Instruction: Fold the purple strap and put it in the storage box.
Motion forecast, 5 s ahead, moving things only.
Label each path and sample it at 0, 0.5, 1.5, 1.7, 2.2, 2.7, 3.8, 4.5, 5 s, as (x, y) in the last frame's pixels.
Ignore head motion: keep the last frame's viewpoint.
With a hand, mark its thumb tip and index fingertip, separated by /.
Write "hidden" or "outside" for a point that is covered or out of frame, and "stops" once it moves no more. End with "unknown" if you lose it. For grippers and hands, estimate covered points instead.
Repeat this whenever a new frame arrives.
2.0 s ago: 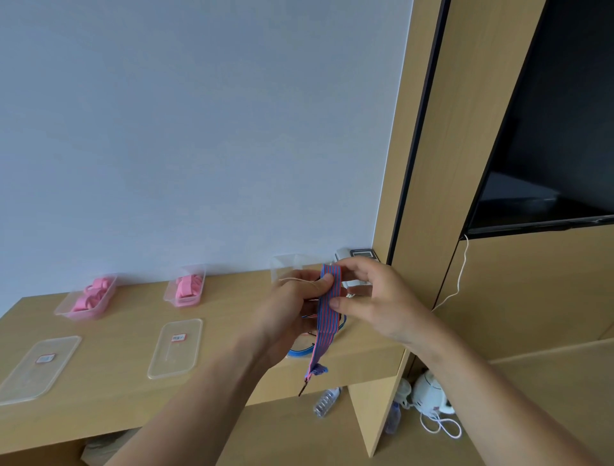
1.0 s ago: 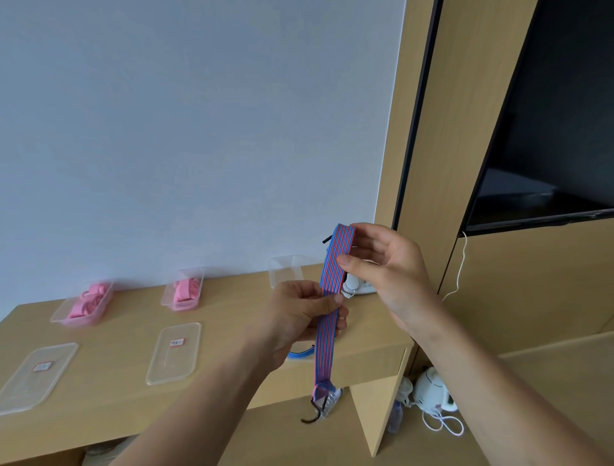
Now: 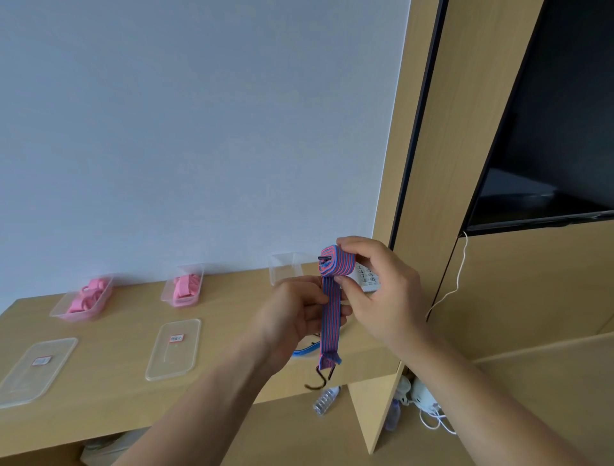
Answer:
purple striped strap with hooks: (333, 286) (324, 294) (342, 280) (352, 266) (346, 263) (333, 268) (330, 293) (302, 269) (284, 257)
left hand: (320, 303)/(342, 295) (315, 255)/(334, 271) (322, 278)/(347, 295) (328, 309)/(355, 300) (336, 290)/(345, 297) (324, 284)/(337, 290) (337, 281)/(332, 273) (300, 255)/(303, 256) (266, 267)/(265, 267)
right hand: (342, 272)/(345, 244) (329, 298)/(333, 292) (348, 265)/(350, 234) (360, 247)/(367, 220) (352, 251)/(362, 216) (338, 266)/(344, 230) (339, 296)/(333, 288) (303, 263)/(301, 259) (278, 260)/(285, 261)

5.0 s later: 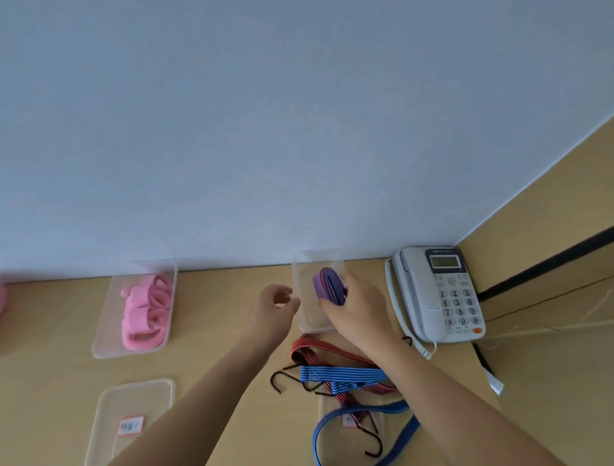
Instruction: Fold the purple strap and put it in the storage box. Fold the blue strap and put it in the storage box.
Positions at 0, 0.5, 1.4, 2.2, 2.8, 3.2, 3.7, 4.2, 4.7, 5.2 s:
purple striped strap with hooks: (329, 285) (325, 270) (334, 286) stops
blue striped strap with hooks: (345, 382) (345, 382) (329, 376) (332, 397) outside outside outside outside outside outside
left hand: (294, 295)/(290, 290) (298, 297)/(300, 291) (361, 425)/(334, 396) outside/(366, 459) outside unknown
right hand: (321, 297)/(332, 294) (326, 286)/(333, 285) (386, 401)/(381, 363) (398, 441)/(387, 425) outside unknown

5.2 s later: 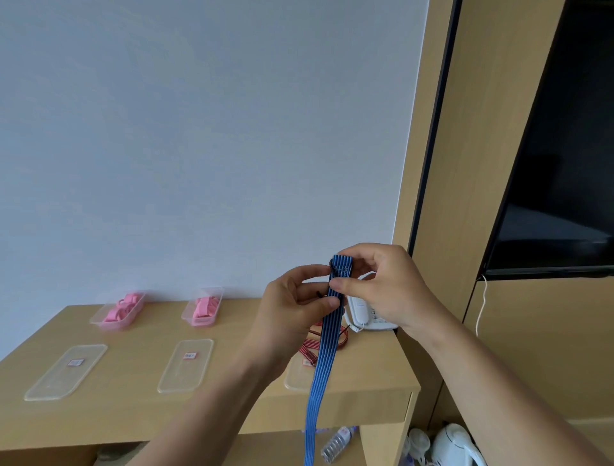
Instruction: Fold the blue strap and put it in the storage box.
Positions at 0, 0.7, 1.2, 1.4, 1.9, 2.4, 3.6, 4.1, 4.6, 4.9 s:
blue striped strap with hooks: (331, 322) (337, 327) (328, 328) (327, 329) (330, 331) (337, 330) (337, 343) (341, 347) (346, 343) (350, 347)
left hand: (332, 301)/(331, 274) (327, 283)/(349, 300) (322, 279)/(345, 290) (323, 294)/(338, 298) (328, 297)/(346, 304) (325, 295)/(351, 324) (335, 290)/(356, 303) (336, 299)/(358, 307) (338, 304)/(361, 318) (343, 304)/(363, 335)
right hand: (330, 280)/(332, 263) (344, 285)/(339, 275) (334, 308)/(330, 289) (336, 304)/(327, 297) (332, 305)/(327, 276) (349, 294)/(345, 267) (344, 321)/(349, 293) (345, 320)/(343, 294) (352, 312)/(355, 283) (357, 315)/(363, 289)

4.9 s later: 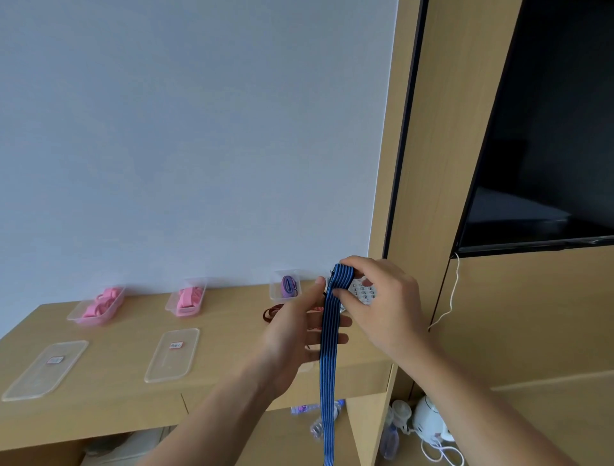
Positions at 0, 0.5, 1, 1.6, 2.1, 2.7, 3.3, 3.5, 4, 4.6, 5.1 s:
blue striped strap with hooks: (331, 319) (335, 333) (330, 319) (342, 303) (362, 299) (334, 301) (299, 294) (297, 290) (296, 287) (298, 287) (295, 296)
left hand: (323, 279)/(343, 308) (327, 270)/(347, 294) (325, 268)/(337, 267) (341, 275)/(344, 254) (357, 264)/(371, 282) (322, 255)/(342, 281) (296, 255)/(309, 265) (297, 256)/(308, 267) (299, 256)/(305, 271) (297, 259)/(311, 285) (290, 254)/(302, 267)
right hand: (338, 289)/(342, 264) (347, 295)/(344, 282) (340, 303)/(334, 291) (350, 278)/(339, 254) (373, 268)/(366, 249) (345, 277)/(335, 262) (307, 287)/(298, 274) (306, 261)/(305, 246) (299, 268)/(298, 246) (306, 264)/(301, 239) (301, 279)/(301, 272)

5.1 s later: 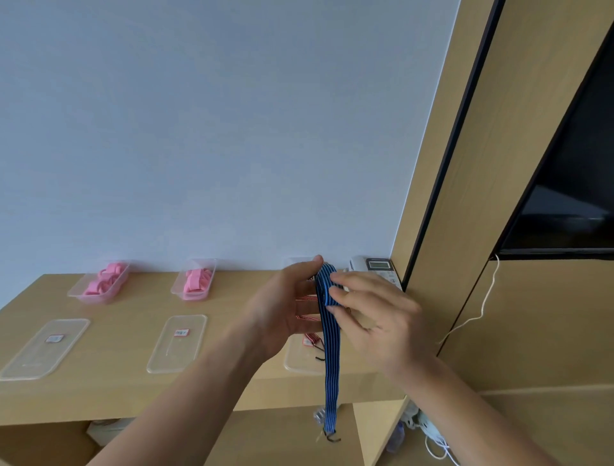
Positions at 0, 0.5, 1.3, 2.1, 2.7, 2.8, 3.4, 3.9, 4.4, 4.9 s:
blue striped strap with hooks: (328, 315) (329, 316) (335, 309) (337, 304) (334, 315) (335, 315) (327, 315) (334, 319) stops
left hand: (325, 261)/(337, 276) (330, 277)/(336, 258) (332, 273)/(350, 281) (332, 267)/(355, 287) (331, 260)/(351, 294) (332, 259)/(350, 290) (329, 267)/(341, 279) (343, 281)/(349, 285) (348, 273)/(354, 302) (338, 266)/(353, 295)
right hand: (338, 295)/(339, 287) (339, 287)/(339, 263) (345, 282)/(335, 261) (349, 275)/(339, 251) (355, 289)/(346, 268) (356, 295)/(344, 275) (337, 306)/(331, 297) (337, 306)/(336, 270) (343, 293)/(346, 259) (347, 292)/(353, 265)

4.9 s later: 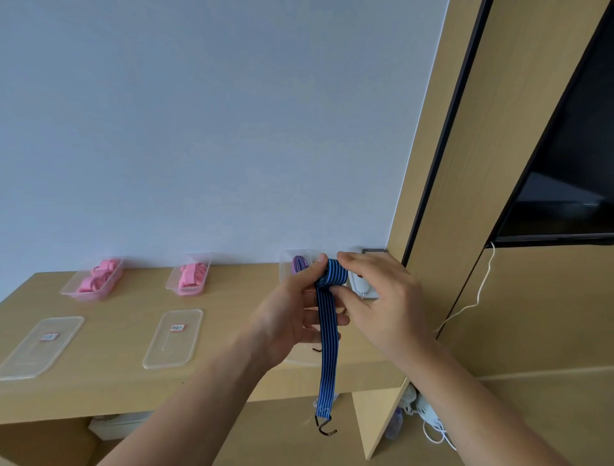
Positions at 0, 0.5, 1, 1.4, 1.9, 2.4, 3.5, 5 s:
blue striped strap with hooks: (327, 307) (325, 303) (324, 297) (325, 301) (332, 288) (328, 290) (329, 308) (331, 288)
left hand: (330, 257)/(346, 286) (329, 265)/(331, 269) (330, 277)/(325, 252) (339, 287)/(327, 256) (327, 261)/(343, 279) (318, 248)/(342, 284) (330, 289)/(332, 263) (335, 260)/(347, 281)
right hand: (339, 283)/(345, 256) (336, 295)/(334, 287) (335, 263)/(331, 247) (332, 270)/(325, 255) (340, 255)/(335, 239) (337, 265)/(337, 239) (336, 287)/(323, 262) (347, 271)/(345, 239)

